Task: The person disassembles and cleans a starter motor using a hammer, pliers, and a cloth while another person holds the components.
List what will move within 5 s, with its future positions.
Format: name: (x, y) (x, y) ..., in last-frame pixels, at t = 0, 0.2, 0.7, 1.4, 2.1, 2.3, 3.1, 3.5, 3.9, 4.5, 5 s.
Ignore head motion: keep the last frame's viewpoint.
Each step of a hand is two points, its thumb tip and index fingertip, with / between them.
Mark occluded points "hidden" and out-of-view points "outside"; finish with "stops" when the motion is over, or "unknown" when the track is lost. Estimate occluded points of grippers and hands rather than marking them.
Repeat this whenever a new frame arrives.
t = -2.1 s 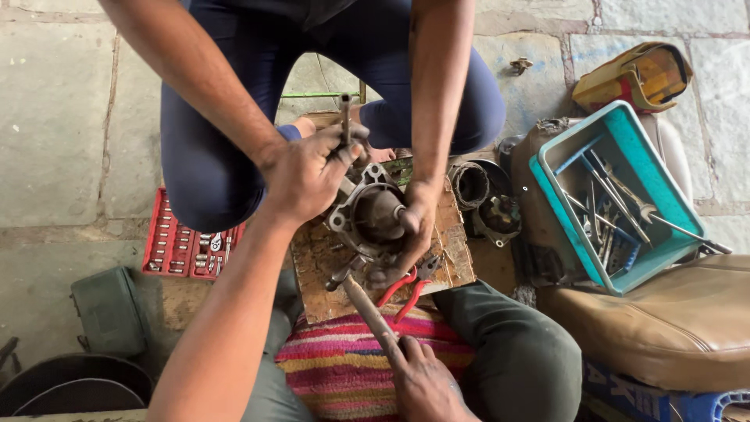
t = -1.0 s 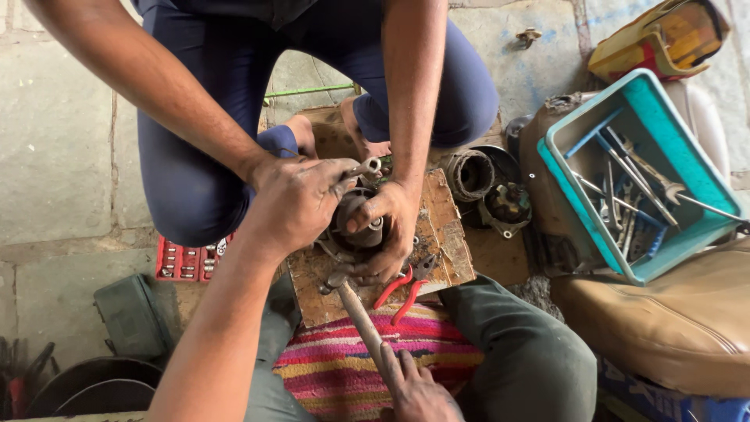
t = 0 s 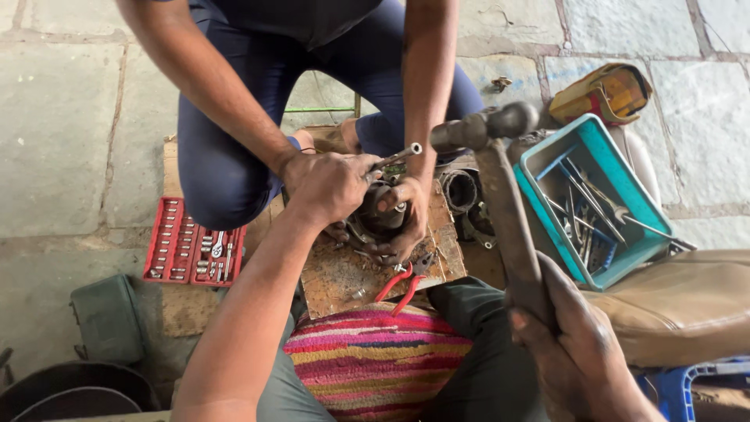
ball-peen hammer with wooden handle: (511, 223) (514, 206) (512, 241) (374, 360) stops
steel socket extension rod: (394, 158) (392, 157) (403, 159) (395, 166) (483, 182) (450, 257) (461, 240) stops
black-handled driver with steel crossbar: hidden hidden hidden hidden hidden hidden (451, 265) (502, 251) (479, 237) (447, 167) (424, 158)
left hand: (372, 173)/(378, 161) (373, 174)/(385, 159) (371, 170)/(384, 161) (379, 181)/(384, 165) (367, 182)/(378, 165) (370, 182)/(376, 166) (336, 150)/(341, 131) (387, 208)/(397, 205) (389, 213)/(397, 215) (341, 158)/(350, 154) (350, 167)/(357, 162)
right hand: (515, 315)/(527, 256) (527, 302)/(544, 248) (530, 344)/(540, 276) (411, 235)/(429, 207) (502, 154)/(513, 156) (441, 228)/(453, 230) (470, 265)/(460, 248) (527, 274)/(515, 242) (501, 263)/(493, 230) (454, 177)/(459, 159) (411, 167)/(439, 169)

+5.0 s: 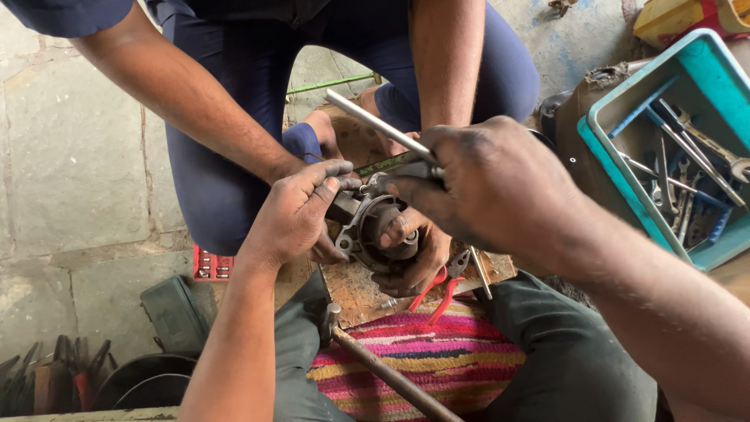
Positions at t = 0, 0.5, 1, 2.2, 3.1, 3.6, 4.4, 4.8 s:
black-handled driver with steel crossbar: (416, 172) (351, 173) (334, 195) (384, 196) (397, 222) (400, 219) (400, 230) (400, 218)
left hand: (334, 179)/(348, 165) (300, 154)/(325, 146) (159, 171)/(267, 225) (259, 212)/(265, 198) (339, 195)/(359, 187) (331, 189)/(351, 177) (287, 159)/(305, 144) (430, 235)/(419, 153)
right hand: (396, 190)/(441, 182) (364, 183)/(374, 157) (337, 202)/(327, 154) (340, 138)/(358, 131) (538, 108)/(438, 201) (522, 118)/(447, 209) (480, 140)/(433, 182) (425, 141)/(446, 113)

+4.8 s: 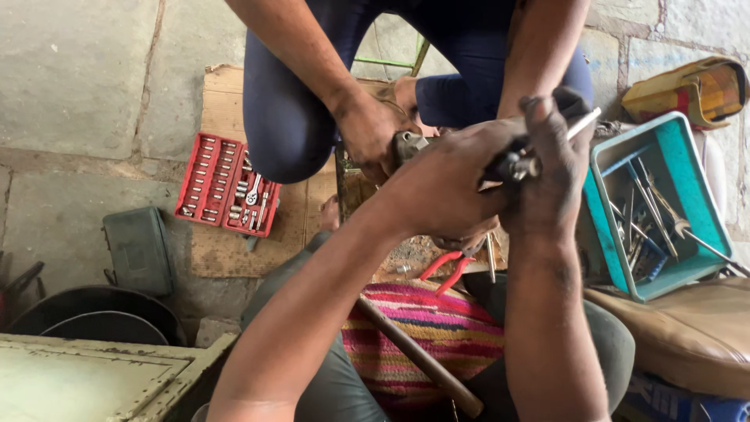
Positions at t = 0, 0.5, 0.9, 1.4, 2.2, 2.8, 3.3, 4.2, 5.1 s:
steel socket extension rod: (490, 256) (490, 256) (490, 256) (490, 256) (490, 256) (490, 256) (506, 231) (678, 259) (496, 158)
black-handled driver with steel crossbar: (498, 171) (541, 232) (484, 195) (487, 182) (493, 282) (486, 284) stops
left hand: (514, 193)/(525, 122) (509, 178)/(521, 168) (501, 181)/(490, 165) (491, 169)/(512, 121) (451, 135)/(462, 131) (443, 132)/(447, 126) (446, 129)/(453, 127) (467, 156)/(481, 158) (419, 124)/(433, 122)
right hand: (547, 109)/(547, 99) (513, 161)/(529, 124) (490, 161)/(533, 157) (496, 153)/(524, 127) (516, 262)/(508, 274) (487, 241)/(503, 233) (479, 244)/(494, 235) (543, 196)/(559, 195) (466, 142)/(476, 141)

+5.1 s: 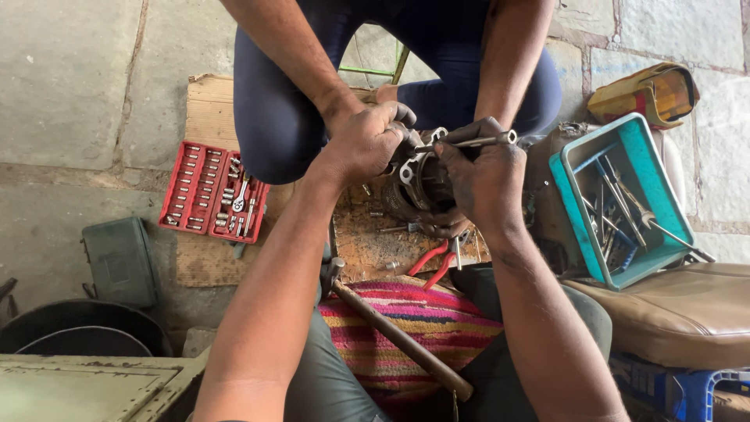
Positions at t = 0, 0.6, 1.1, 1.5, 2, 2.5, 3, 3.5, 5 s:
ball-peen hammer with wooden handle: (396, 335) (396, 335) (396, 335) (387, 336) (575, 264) (638, 289) (620, 260) (583, 249) (583, 279)
steel socket extension rod: (469, 143) (500, 156) (535, 165) (540, 176) (541, 172) (541, 170) (543, 171) (541, 171) (518, 139)
left hand: (398, 126)/(410, 124) (358, 98)/(374, 95) (429, 161)/(438, 145) (427, 161)/(439, 147) (431, 158)/(440, 143) (430, 161)/(442, 145) (428, 164)/(437, 146) (426, 163)/(434, 151) (418, 157)/(427, 142)
right hand: (442, 142)/(451, 141) (447, 161)/(456, 144) (436, 186)/(463, 153) (409, 371)/(409, 336) (518, 338)/(539, 318) (549, 337)/(574, 286) (578, 312)/(604, 250) (572, 319)/(595, 269) (552, 340)/(559, 289)

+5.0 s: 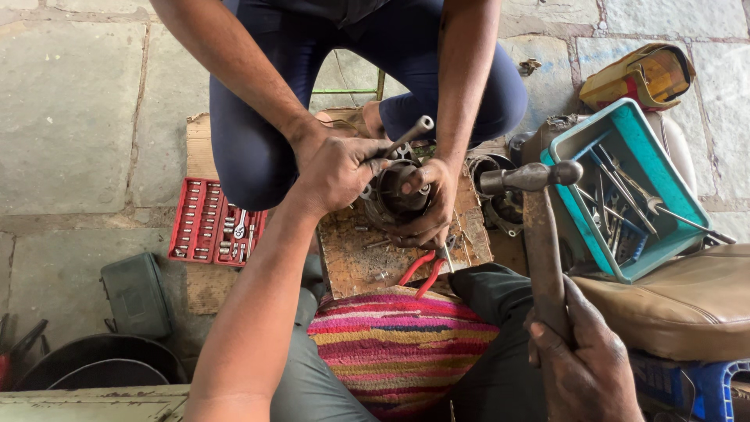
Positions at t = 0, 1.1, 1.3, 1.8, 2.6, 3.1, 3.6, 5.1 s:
ball-peen hammer with wooden handle: (544, 264) (706, 411) (535, 250) (419, 325) (424, 338) stops
steel socket extension rod: (404, 138) (419, 161) (419, 163) (362, 111) (386, 128) (393, 145) (390, 156) (438, 241)
black-handled driver with steel crossbar: (455, 275) (455, 275) (455, 275) (455, 275) (455, 275) (455, 275) (455, 275) (451, 242)
left hand: (389, 162)/(396, 148) (386, 171)/(397, 158) (388, 170)/(394, 160) (372, 143)/(376, 140) (385, 157)/(388, 145) (384, 163)/(386, 150) (376, 173)/(380, 157) (373, 170)/(376, 154)
right hand: (534, 328)/(539, 278) (566, 335)/(590, 284) (536, 324)/(552, 278) (425, 370)/(426, 330) (446, 279)/(457, 250) (409, 136)/(413, 114) (413, 152)/(417, 138) (457, 240)/(466, 222)

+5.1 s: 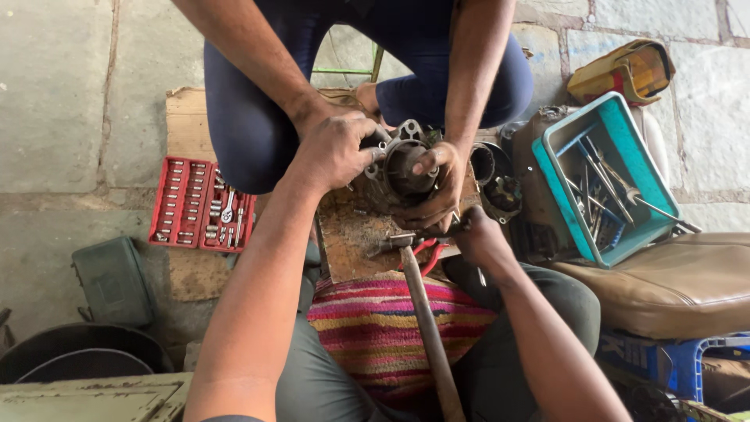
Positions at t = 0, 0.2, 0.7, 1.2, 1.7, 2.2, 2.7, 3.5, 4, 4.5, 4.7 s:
black-handled driver with steel crossbar: (451, 231) (469, 265) (447, 163) (438, 136) (440, 142) (431, 147) (433, 134) (445, 148) (439, 136) (441, 135) (449, 133)
left hand: (382, 155)/(385, 140) (384, 156)/(384, 140) (389, 158)/(387, 142) (389, 159)/(388, 142) (393, 156)/(392, 143) (388, 158)/(393, 143) (319, 86)/(323, 93) (380, 124)/(390, 106) (424, 154)/(424, 106) (430, 152)/(438, 126) (431, 150)/(438, 124)
right hand: (453, 230)/(463, 213) (495, 276)/(477, 243) (447, 171)/(450, 156) (441, 148)/(459, 125) (435, 129)/(474, 125) (433, 135)/(448, 132) (459, 121)/(469, 44) (454, 109)/(455, 84) (458, 78)/(436, 80) (453, 130)/(482, 94) (461, 115)/(484, 101)

